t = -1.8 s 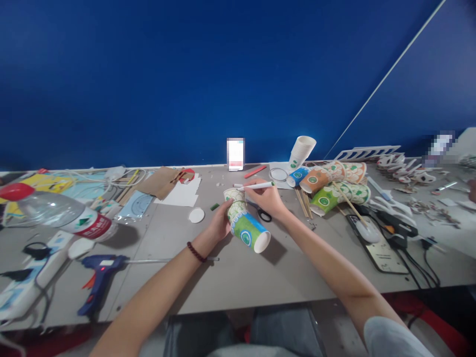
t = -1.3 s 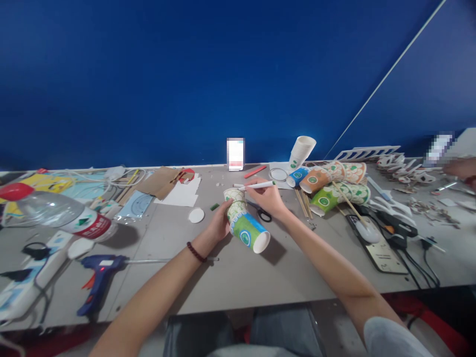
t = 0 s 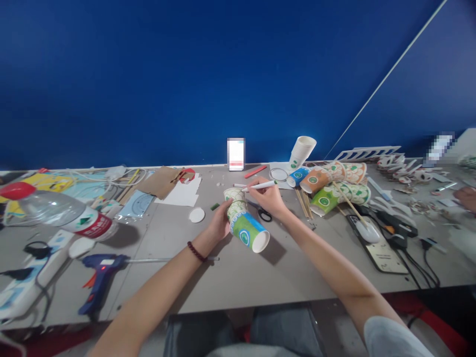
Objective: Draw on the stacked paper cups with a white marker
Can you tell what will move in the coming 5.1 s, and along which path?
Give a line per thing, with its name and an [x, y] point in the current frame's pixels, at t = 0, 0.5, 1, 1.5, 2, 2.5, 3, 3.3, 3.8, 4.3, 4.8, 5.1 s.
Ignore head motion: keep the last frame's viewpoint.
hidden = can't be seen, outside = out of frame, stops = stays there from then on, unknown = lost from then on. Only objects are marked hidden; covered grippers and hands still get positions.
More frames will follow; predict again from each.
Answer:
stack of patterned paper cups: [242, 218] [242, 218] [237, 216] [233, 217] stops

